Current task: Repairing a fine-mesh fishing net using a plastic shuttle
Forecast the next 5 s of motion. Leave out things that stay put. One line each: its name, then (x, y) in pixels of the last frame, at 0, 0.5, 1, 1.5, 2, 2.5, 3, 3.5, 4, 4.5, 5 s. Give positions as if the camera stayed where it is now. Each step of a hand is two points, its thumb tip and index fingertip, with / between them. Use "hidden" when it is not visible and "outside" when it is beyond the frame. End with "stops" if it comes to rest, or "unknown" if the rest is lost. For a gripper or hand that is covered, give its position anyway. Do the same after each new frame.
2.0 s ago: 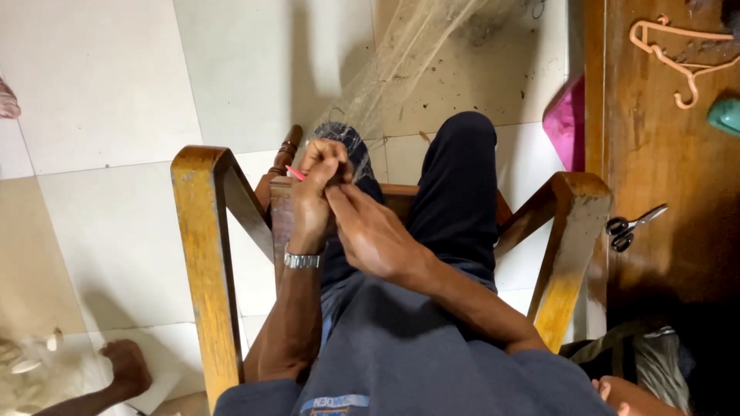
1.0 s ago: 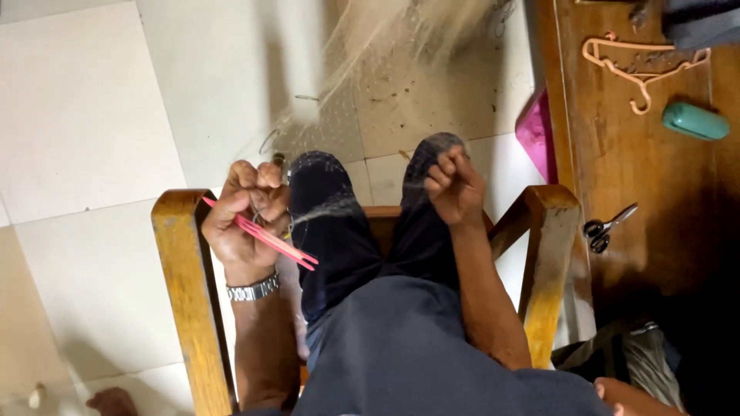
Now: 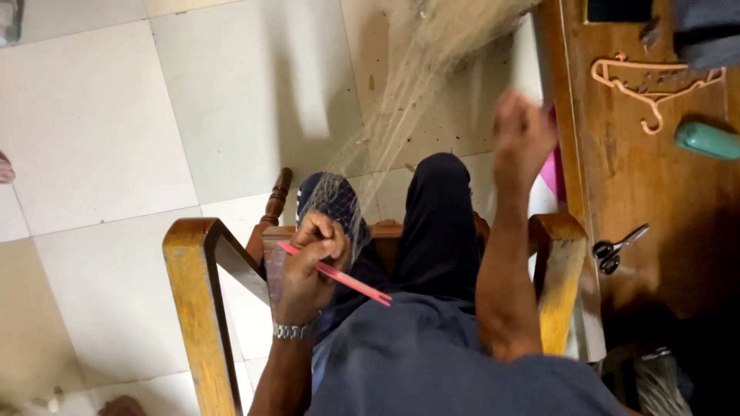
pink plastic netting shuttle: (336, 274) (308, 264) (290, 227) (248, 164) (295, 200) (313, 241) (309, 290) (340, 279) (426, 284) outside outside
fine-mesh fishing net: (405, 98) (389, 83) (381, 79) (385, 68) (389, 78) (382, 86) (368, 135) (389, 156) (383, 158) (381, 156) (374, 162)
left hand: (333, 242)/(326, 235) (301, 235)/(293, 226) (276, 198)/(267, 191) (227, 132)/(215, 124) (282, 170)/(273, 163) (299, 211)/(294, 203) (311, 267)/(303, 240) (348, 260)/(346, 248) (324, 237)/(345, 234) (336, 241)/(345, 237) (339, 244)/(351, 247)

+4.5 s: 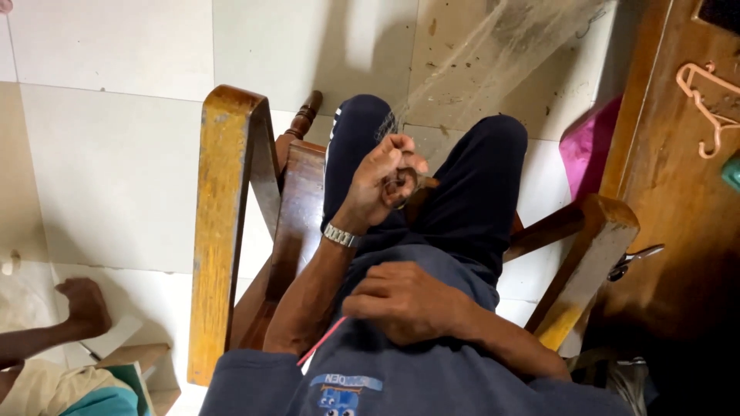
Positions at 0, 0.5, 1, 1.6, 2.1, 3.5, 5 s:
pink plastic netting shuttle: (331, 332) (306, 320) (302, 331) (460, 160) (474, 129) (393, 185) (424, 260)
fine-mesh fishing net: (486, 67) (480, 68) (479, 65) (468, 55) (471, 58) (475, 58) (481, 75)
left hand: (401, 151)/(408, 151) (407, 153)/(416, 162) (402, 149)/(405, 158) (400, 165)/(377, 161) (402, 158)/(381, 156) (401, 158)/(389, 159) (404, 174)/(391, 170)
right hand: (369, 303)/(349, 310) (331, 293)/(321, 299) (327, 304)/(319, 307) (464, 185)/(450, 178) (482, 131)/(463, 133) (383, 186)/(384, 186) (434, 256)/(426, 256)

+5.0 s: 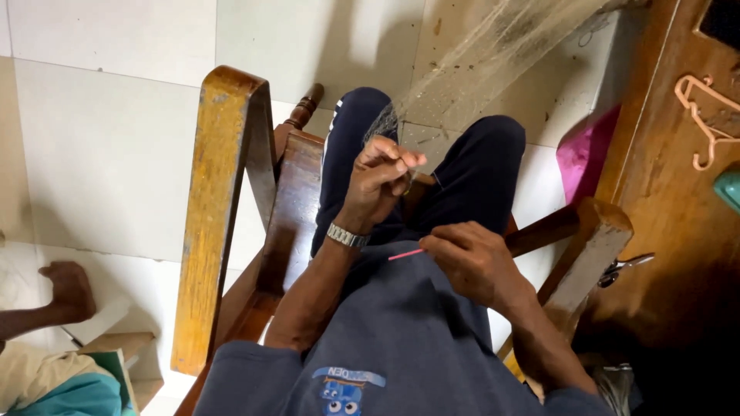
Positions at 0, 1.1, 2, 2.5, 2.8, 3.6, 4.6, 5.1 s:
pink plastic netting shuttle: (419, 251) (337, 289) (271, 305) (276, 290) (433, 156) (442, 183) (381, 302) (392, 316)
fine-mesh fishing net: (486, 67) (479, 84) (468, 95) (467, 97) (484, 85) (481, 84) (473, 93) (481, 97)
left hand: (403, 164)/(390, 159) (413, 188)/(396, 178) (408, 189)/(381, 177) (405, 187)/(381, 186) (415, 193)/(395, 187) (414, 188)/(391, 180) (417, 194)/(390, 187) (411, 207)/(385, 197)
right hand: (429, 247)/(421, 247) (347, 287)/(339, 281) (284, 296)/(262, 296) (247, 307)/(239, 309) (449, 129)/(437, 142) (453, 180)/(444, 175) (383, 291)/(382, 292) (391, 318)/(386, 313)

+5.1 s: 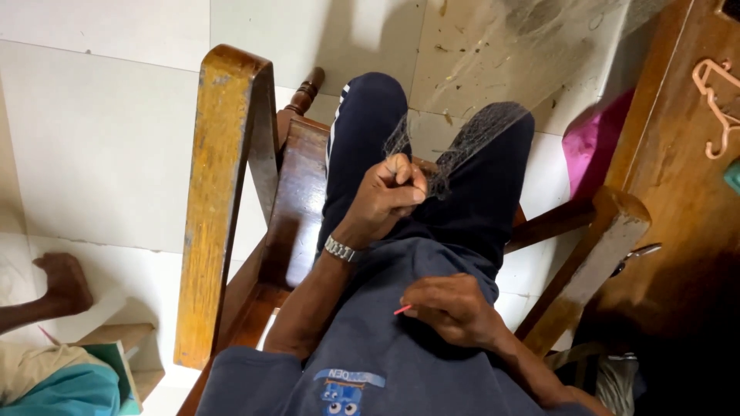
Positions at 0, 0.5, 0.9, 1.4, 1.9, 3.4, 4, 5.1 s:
pink plastic netting shuttle: (407, 309) (393, 318) (385, 318) (388, 325) (482, 210) (469, 99) (475, 112) (444, 136)
fine-mesh fishing net: (503, 75) (493, 81) (498, 82) (504, 79) outside outside outside outside
left hand: (424, 194)/(397, 184) (408, 194)/(390, 199) (415, 208)/(390, 204) (416, 205)/(395, 197) (418, 139)/(394, 137) (437, 111)/(404, 118) (444, 122)/(416, 125) (437, 120)/(410, 121)
right hand: (406, 311)/(401, 305) (394, 323)/(390, 317) (381, 324)/(380, 321) (389, 331)/(382, 324) (467, 219)/(468, 213) (452, 110)/(457, 113) (460, 109)/(453, 107) (443, 121)/(454, 132)

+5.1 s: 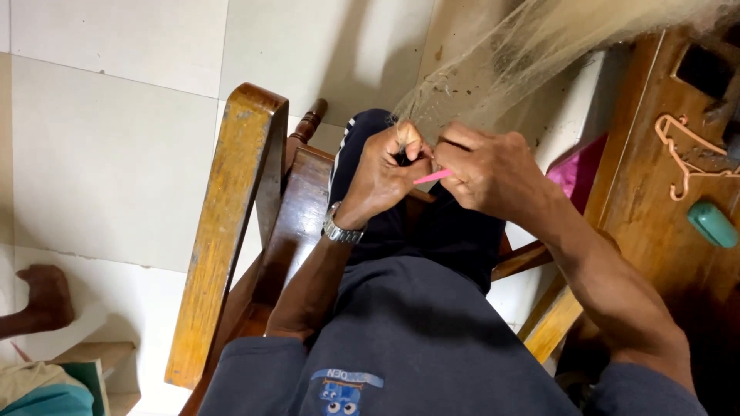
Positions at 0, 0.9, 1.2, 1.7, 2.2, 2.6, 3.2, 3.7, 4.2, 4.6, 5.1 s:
pink plastic netting shuttle: (442, 174) (519, 189) (366, 321) (358, 306) (309, 282) (307, 318) (305, 308) (462, 185) (461, 177) (453, 178) (446, 179)
fine-mesh fishing net: (526, 49) (512, 64) (510, 71) (503, 74) (500, 78) (503, 81) (502, 83) (506, 67) (514, 72) stops
left hand: (436, 161)/(413, 161) (425, 180)/(401, 172) (426, 179)/(395, 173) (422, 182)/(394, 179) (425, 188)/(396, 183) (425, 188)/(397, 184) (423, 185)/(391, 185) (426, 182)/(401, 177) (433, 185)/(407, 175) (434, 186)/(407, 174) (440, 192)/(413, 179)
right hand: (441, 162)/(450, 172) (511, 197)/(494, 191) (388, 311)/(362, 305) (362, 300)/(350, 295) (333, 284)/(308, 272) (345, 288)/(310, 296) (332, 288)/(312, 290) (475, 186)/(467, 182) (473, 177)/(467, 170) (466, 179)/(461, 172) (452, 174)/(454, 171)

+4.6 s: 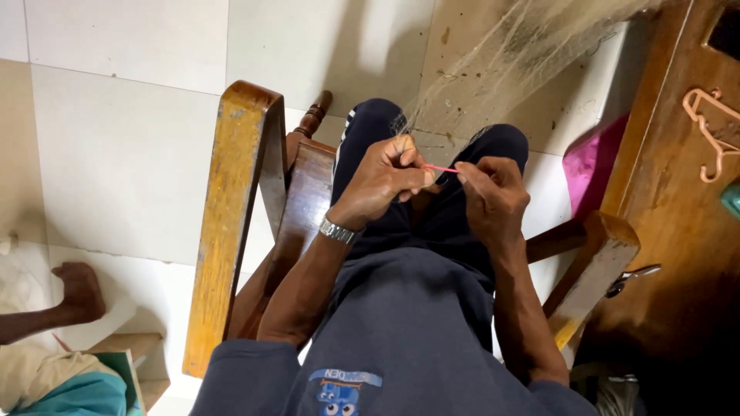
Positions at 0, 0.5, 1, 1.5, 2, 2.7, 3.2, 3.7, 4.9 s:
pink plastic netting shuttle: (451, 170) (443, 172) (419, 162) (436, 178) (496, 131) (497, 135) (486, 142) (475, 165) (375, 349)
fine-mesh fishing net: (515, 55) (515, 51) (525, 53) (512, 60) (505, 68) (505, 72) (504, 69) (499, 69) (486, 100)
left hand: (430, 180)/(402, 168) (437, 185)/(408, 173) (440, 182)/(416, 173) (435, 180)/(410, 168) (438, 184)/(406, 172) (438, 181)/(406, 169) (439, 179)/(406, 167) (434, 174)/(400, 165) (414, 211)/(380, 197)
right hand: (464, 170)/(459, 163) (449, 166)/(451, 163) (423, 166)/(424, 161) (427, 177)/(412, 185) (472, 151)/(469, 157) (471, 146)/(473, 156) (464, 154)/(462, 162) (459, 191)/(450, 188) (377, 348)/(352, 333)

